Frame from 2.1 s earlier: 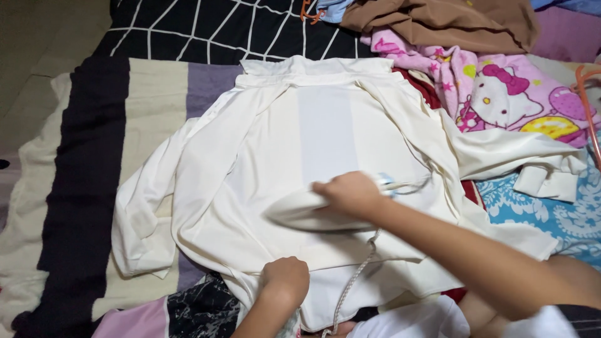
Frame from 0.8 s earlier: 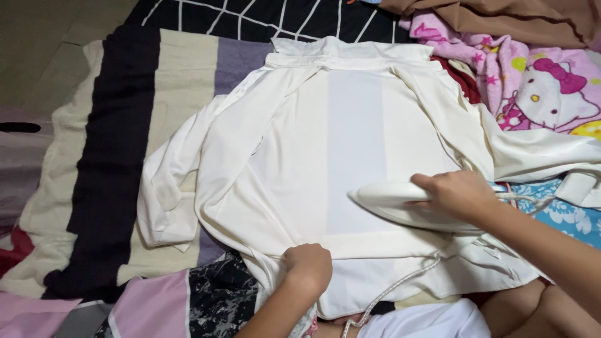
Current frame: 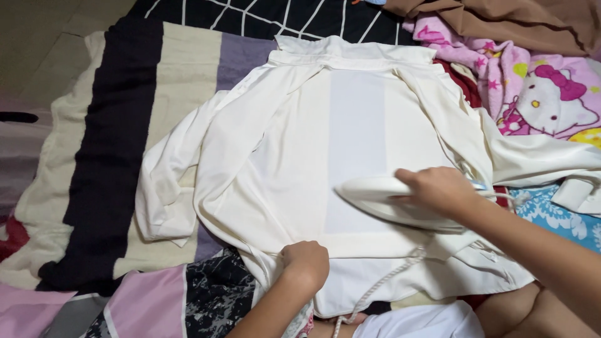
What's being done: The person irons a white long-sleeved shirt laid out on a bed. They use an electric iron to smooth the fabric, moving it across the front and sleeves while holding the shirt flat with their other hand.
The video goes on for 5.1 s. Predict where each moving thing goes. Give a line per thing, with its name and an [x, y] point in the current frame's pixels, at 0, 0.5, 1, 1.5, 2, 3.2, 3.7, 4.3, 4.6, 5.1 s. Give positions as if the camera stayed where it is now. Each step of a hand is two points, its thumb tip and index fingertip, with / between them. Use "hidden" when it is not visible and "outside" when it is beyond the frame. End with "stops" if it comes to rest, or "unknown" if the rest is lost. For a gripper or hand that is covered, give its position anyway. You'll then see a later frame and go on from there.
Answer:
white electric iron: [409, 200] [350, 198] [427, 205] [335, 199] [364, 201] [289, 195] [411, 196] [335, 188] [319, 147] [304, 194]
white long-sleeved shirt: [344, 161] [344, 161] [343, 164] [340, 160] [341, 162] [346, 157] [346, 161] [343, 145] [337, 194] [341, 152]
left hand: [315, 266]/[314, 266] [313, 268]/[313, 267] [312, 267]/[312, 264] [312, 270]/[311, 264] [314, 265]/[314, 264] [312, 259]/[311, 258] [314, 260]/[314, 263] [316, 263]/[316, 263] [316, 272]/[316, 267] [254, 217]/[254, 220]
right hand: [391, 202]/[404, 182] [337, 204]/[348, 186] [412, 209]/[419, 184] [316, 208]/[331, 187] [344, 200]/[354, 182] [263, 192]/[284, 188] [392, 185]/[403, 179] [313, 184]/[333, 171] [289, 125]/[312, 117] [275, 194]/[298, 180]

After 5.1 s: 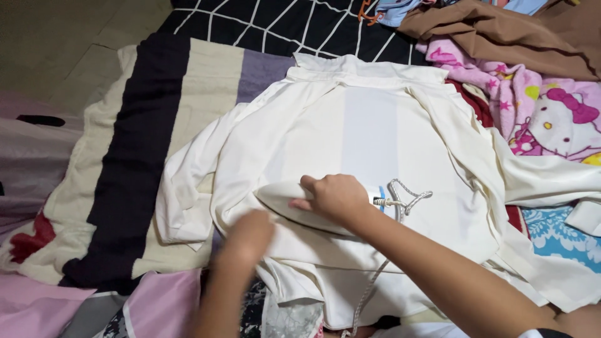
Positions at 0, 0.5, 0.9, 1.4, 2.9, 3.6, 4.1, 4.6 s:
white electric iron: [319, 205] [329, 179] [326, 174] [333, 173] [298, 184] [297, 185] [296, 186] [289, 186]
white long-sleeved shirt: [357, 164] [348, 228] [347, 209] [349, 213] [355, 163] [361, 154] [355, 170] [360, 155]
left hand: [268, 225]/[268, 228] [226, 212]/[232, 196] [231, 213]/[232, 194] [235, 211]/[233, 193] [231, 223]/[216, 177] stops
right hand: [292, 204]/[314, 190] [301, 162]/[322, 151] [306, 165]/[326, 153] [309, 161]/[329, 149] [272, 177]/[292, 163] [275, 186]/[293, 170] [267, 177]/[290, 165] [267, 189]/[289, 174]

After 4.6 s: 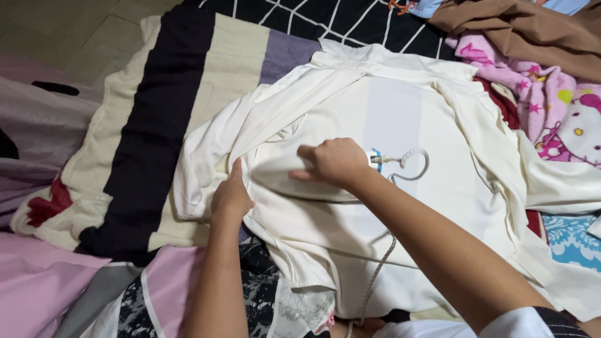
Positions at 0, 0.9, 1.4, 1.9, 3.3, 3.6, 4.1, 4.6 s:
white electric iron: [312, 171] [321, 171] [319, 173] [317, 177] [404, 199] stops
white long-sleeved shirt: [387, 146] [385, 153] [386, 152] [385, 144] [376, 155] [377, 154] stops
left hand: [249, 205]/[235, 158] [248, 204]/[233, 158] [248, 206]/[232, 158] [246, 210]/[238, 161] [241, 158]/[263, 157] [229, 159]/[226, 164] [285, 184]/[269, 153] [203, 208]/[194, 211]
right hand: [290, 172]/[312, 159] [295, 165]/[316, 152] [296, 173]/[316, 159] [296, 181]/[315, 166] [382, 186]/[401, 172] stops

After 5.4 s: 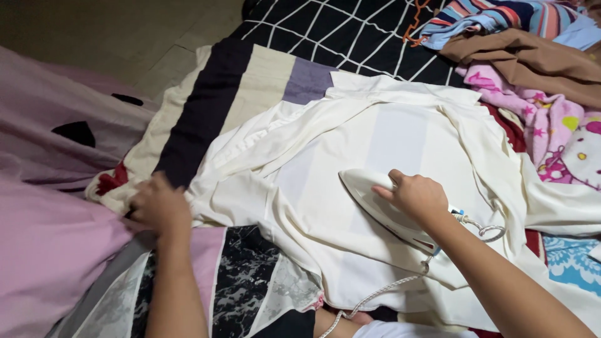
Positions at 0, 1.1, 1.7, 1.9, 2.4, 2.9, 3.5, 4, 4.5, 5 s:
white electric iron: [394, 207] [382, 205] [330, 184] [322, 185] [327, 182] [320, 180] [320, 178] [312, 173] [314, 176] [318, 180]
white long-sleeved shirt: [380, 164] [369, 168] [378, 169] [369, 155] [379, 167] [375, 169] [377, 159] [382, 177] [377, 169] [380, 165]
left hand: [180, 188]/[169, 175] [274, 220]/[275, 197] [264, 210]/[266, 211] [264, 210]/[265, 212] [262, 210]/[261, 209] [262, 210]/[260, 209] [263, 214]/[265, 210] [265, 213]/[266, 210] [258, 211]/[263, 215] [256, 213]/[262, 216]
right hand: [374, 190]/[395, 182] [360, 198]/[377, 186] [307, 167]/[326, 159] [303, 177]/[319, 166] [305, 170]/[324, 159] [300, 167]/[320, 158] [300, 170]/[319, 161] [294, 171]/[311, 160] [291, 162]/[310, 153] [295, 172]/[313, 162]

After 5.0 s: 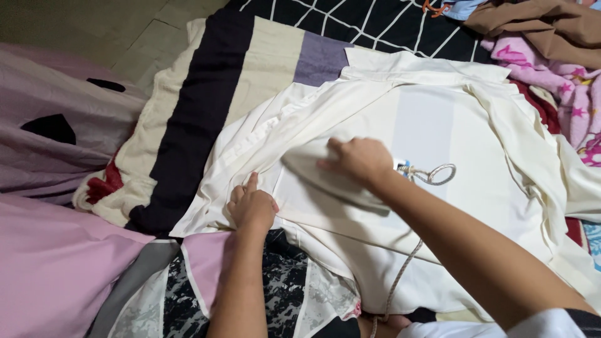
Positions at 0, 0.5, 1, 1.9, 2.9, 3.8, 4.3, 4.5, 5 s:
white electric iron: [343, 173] [344, 187] [353, 189] [343, 192] [354, 177] [352, 178] [354, 180] [355, 176] [357, 173]
right hand: [318, 164]/[336, 152] [322, 180]/[338, 166] [332, 180]/[350, 169] [323, 190]/[337, 174] [331, 170]/[351, 159] [329, 172]/[345, 154] [331, 177]/[348, 163] [330, 166]/[349, 154] [333, 165]/[352, 151]

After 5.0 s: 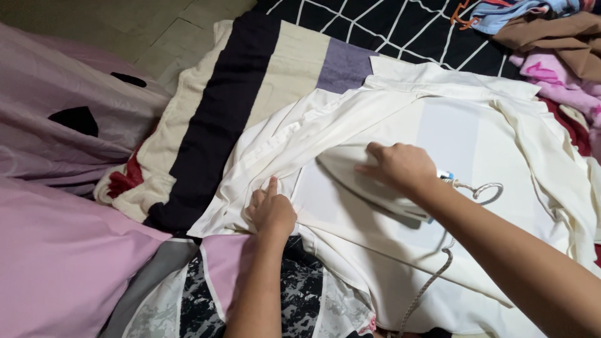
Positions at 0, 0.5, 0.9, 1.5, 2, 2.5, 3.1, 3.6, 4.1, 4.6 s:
white electric iron: [378, 180] [374, 183] [371, 188] [379, 182] [382, 217] [386, 216] [385, 209] [375, 206] [351, 200] [350, 188]
white long-sleeved shirt: [441, 164] [434, 166] [433, 172] [439, 170] [414, 175] [416, 173] [417, 172] [420, 176] [421, 187] [423, 186]
left hand: [287, 213]/[287, 213] [288, 212]/[286, 211] [288, 212]/[286, 212] [287, 213]/[287, 212] [301, 180]/[300, 162] [292, 150]/[295, 148] [303, 160]/[300, 159] [293, 204]/[286, 207] [294, 211]/[288, 195] [279, 229]/[279, 228]
right hand: [355, 171]/[374, 158] [349, 173]/[368, 160] [349, 180]/[367, 167] [352, 163]/[371, 150] [360, 209]/[379, 197] [365, 211]/[386, 199] [362, 197]/[384, 186] [359, 189]/[368, 170] [335, 174]/[336, 148] [334, 155]/[333, 133]

